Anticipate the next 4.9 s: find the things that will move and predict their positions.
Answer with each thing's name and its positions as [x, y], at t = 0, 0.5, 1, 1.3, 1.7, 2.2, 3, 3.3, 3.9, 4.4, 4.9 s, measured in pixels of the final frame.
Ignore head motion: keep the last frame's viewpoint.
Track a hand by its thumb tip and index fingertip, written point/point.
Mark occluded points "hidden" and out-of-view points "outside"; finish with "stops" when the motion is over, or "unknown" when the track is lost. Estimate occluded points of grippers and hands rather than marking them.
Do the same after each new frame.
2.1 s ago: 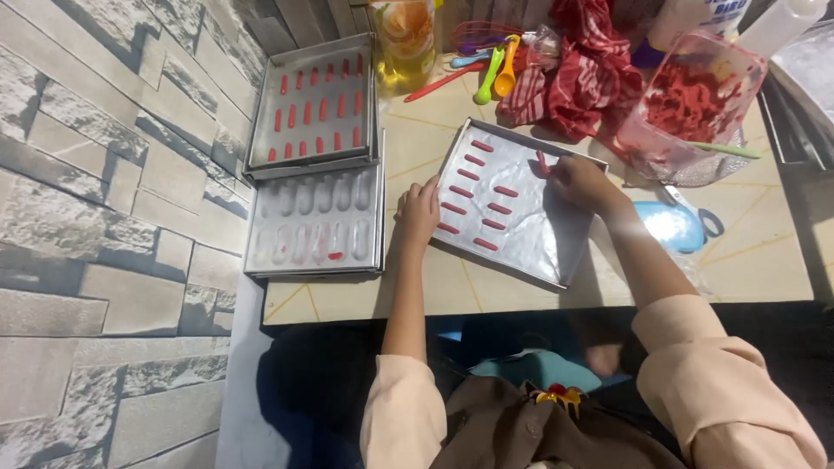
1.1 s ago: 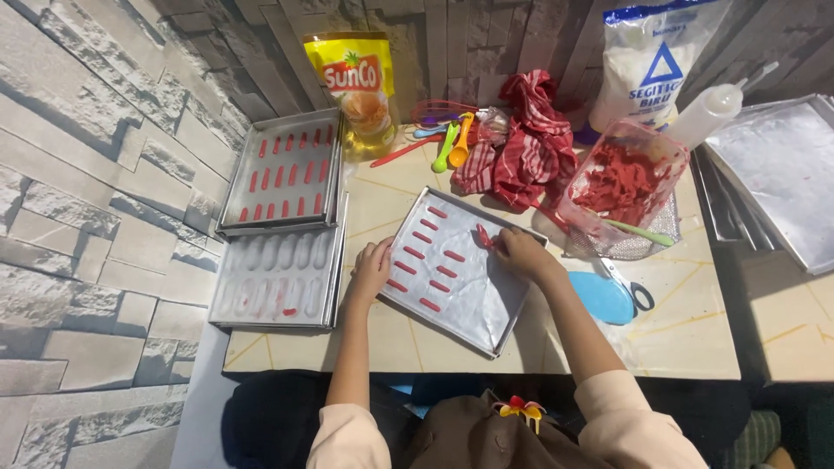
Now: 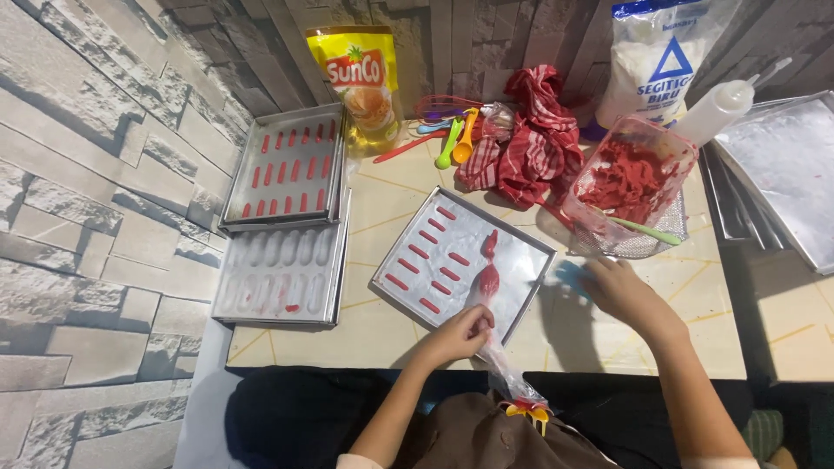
clear piping bag with red dough: [487, 313] [481, 303] [490, 297] [490, 299] [493, 306] [488, 307] [504, 324] [529, 289] [531, 260] [523, 258] [520, 256]
blue plastic dough scraper: [573, 276] [487, 249] [487, 269] [481, 269] [479, 268] [549, 268] [569, 311] stops
left hand: [485, 339]/[490, 327] [474, 324]/[482, 321] [500, 322]/[503, 313] [511, 329]/[508, 322] [518, 351]/[513, 342] [493, 335]/[501, 333] [526, 360]/[536, 358] [495, 342]/[498, 309] [403, 244]/[402, 235] stops
right hand: [581, 287]/[583, 274] [501, 257]/[494, 247] [509, 291]/[494, 271] [506, 285]/[490, 275] [506, 283]/[490, 274] [559, 286]/[551, 270] [506, 283]/[483, 287] [542, 222]/[534, 229] [479, 253]/[491, 250] [459, 246]/[472, 245] [455, 248]/[464, 244]

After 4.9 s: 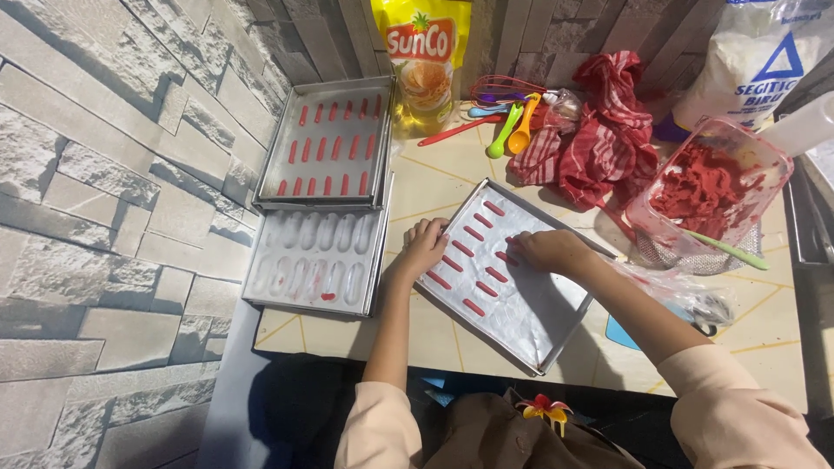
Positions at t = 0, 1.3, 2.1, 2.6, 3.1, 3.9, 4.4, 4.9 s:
clear piping bag with red dough: [571, 261] [583, 262] [602, 255] [606, 259] [606, 257] [603, 257] [595, 257] [586, 251]
right hand: [507, 248]/[513, 243] [521, 251]/[528, 251] [553, 254]/[559, 248] [577, 253]/[569, 249] [555, 249]/[564, 247] [552, 239]/[560, 241] [545, 238]/[553, 242] [532, 232]/[537, 233]

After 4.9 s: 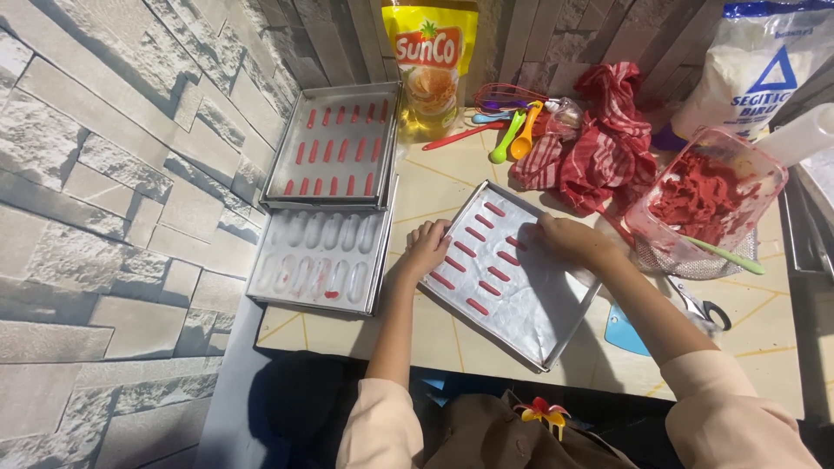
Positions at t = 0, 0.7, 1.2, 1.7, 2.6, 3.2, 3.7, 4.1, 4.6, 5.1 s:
square metal baking tray: [511, 274] [509, 271] [510, 272] [508, 272] [511, 272] [506, 269] [488, 255] [482, 246] stops
clear piping bag with red dough: [586, 253] [578, 253] [580, 252] [587, 252] [599, 256] [711, 342] [679, 384] [622, 346] [583, 300] [573, 291]
left hand: [448, 239]/[449, 228] [447, 239]/[450, 228] [449, 238]/[450, 227] [449, 238]/[450, 229] [450, 237]/[452, 227] [441, 225]/[446, 215] [431, 194]/[451, 185] [478, 197]/[481, 177] [577, 348]/[586, 333] [563, 339]/[561, 323]
right hand: [534, 233]/[539, 235] [530, 234]/[533, 232] [530, 233]/[536, 237] [536, 234]/[545, 241] [553, 252]/[560, 252] [694, 305]/[697, 316] [703, 339]/[689, 361] [665, 284]/[653, 293] [638, 292]/[636, 271] [628, 352]/[641, 298]

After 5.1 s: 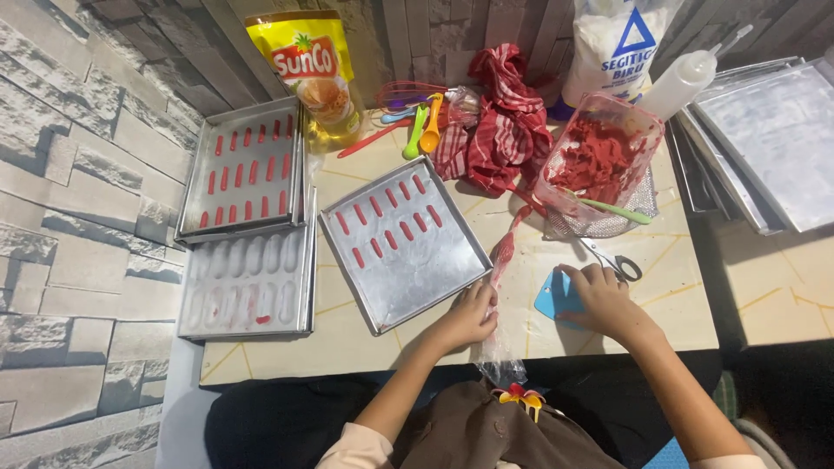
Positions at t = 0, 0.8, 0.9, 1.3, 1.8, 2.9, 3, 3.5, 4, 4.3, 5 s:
clear piping bag with red dough: [499, 274] [500, 287] [500, 288] [506, 287] [506, 284] [515, 285] [512, 289] [519, 267] [516, 266] [511, 276] [501, 298]
blue plastic dough scraper: [560, 296] [551, 267] [522, 271] [505, 286] [505, 276] [538, 254] [523, 263] [513, 283] [517, 276] [515, 272] [507, 277]
left hand: [496, 321]/[493, 306] [493, 312]/[483, 297] [503, 310]/[499, 311] [512, 322]/[486, 313] [508, 322]/[509, 325] [499, 322]/[506, 331] [502, 320]/[505, 322] [513, 322]/[511, 330] [503, 320]/[509, 327] [499, 328]/[509, 329] [488, 356]/[493, 361]
right hand: [560, 320]/[564, 267] [556, 282]/[566, 266] [529, 287]/[536, 275] [519, 327]/[508, 288] [515, 297]/[504, 279] [544, 267]/[538, 248] [559, 273]/[544, 263] [522, 305]/[505, 284] [525, 297]/[508, 277] [522, 290]/[505, 273] [514, 294]/[498, 280]

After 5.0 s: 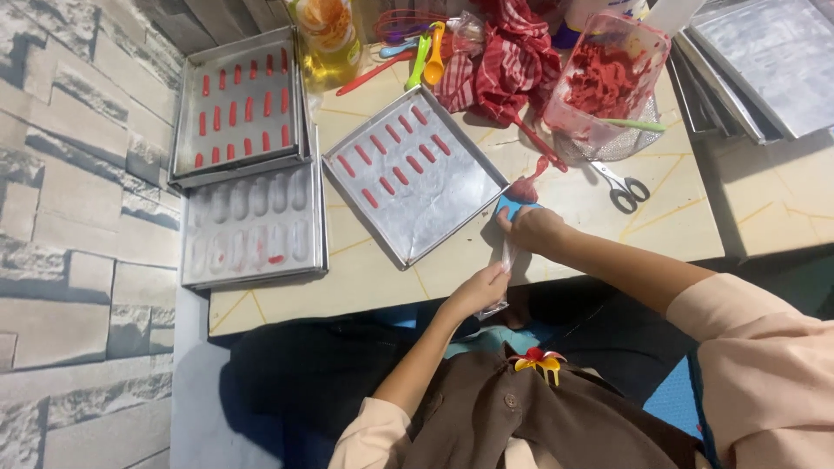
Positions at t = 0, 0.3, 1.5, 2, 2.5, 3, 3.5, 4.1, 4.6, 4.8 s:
square metal baking tray: [414, 175] [414, 175] [414, 175] [414, 175] [414, 175] [414, 175] [414, 175] [414, 175] [416, 160] [416, 156]
clear piping bag with red dough: [516, 219] [511, 230] [511, 239] [511, 241] [513, 237] [519, 228] [530, 242] [553, 221] [507, 218] [518, 214]
blue plastic dough scraper: [515, 208] [514, 207] [507, 207] [508, 205] [508, 200] [588, 222] stops
left hand: [507, 276]/[510, 284] [505, 289]/[507, 297] [504, 306]/[511, 314] [504, 309]/[511, 316] [503, 305]/[511, 312] [509, 301]/[514, 303] [531, 331]/[531, 319] [442, 298]/[439, 275] [442, 253]/[443, 239] [444, 244]/[450, 234]
right hand: [522, 225]/[506, 211] [521, 223]/[502, 210] [520, 228]/[497, 210] [521, 222]/[498, 208] [527, 216]/[502, 202] [558, 250]/[558, 224] [536, 203]/[509, 212] [588, 150]/[547, 170] [466, 198]/[468, 197] [460, 195]/[470, 196]

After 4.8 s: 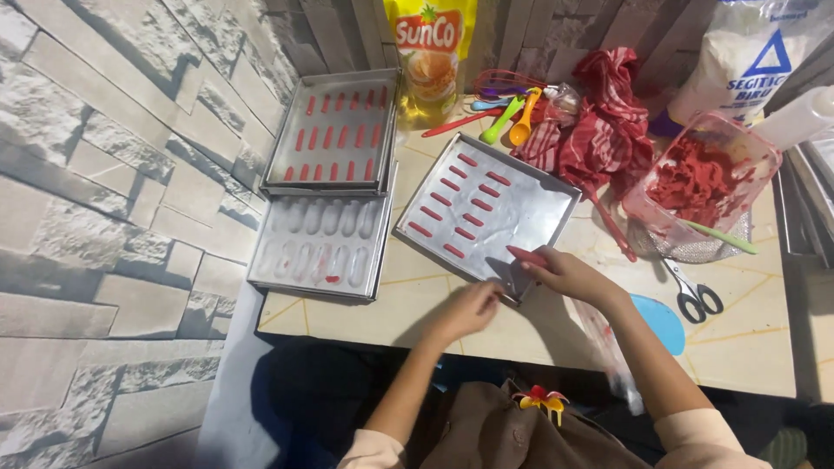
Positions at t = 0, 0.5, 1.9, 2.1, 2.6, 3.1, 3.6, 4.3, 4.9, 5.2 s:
clear piping bag with red dough: [579, 300] [572, 301] [565, 291] [565, 291] [573, 290] [579, 290] [584, 291] [596, 293] [594, 307] [566, 303]
left hand: [495, 308]/[503, 298] [534, 379]/[565, 350] [461, 283]/[450, 245] stops
right hand: [523, 266]/[531, 267] [516, 269]/[535, 273] [505, 282]/[510, 275] [508, 283]/[509, 274] [514, 284]/[510, 274] [518, 283]/[510, 275] [519, 283]/[514, 278] [519, 285]/[522, 284] [539, 268]/[535, 275] [539, 258]/[532, 252]

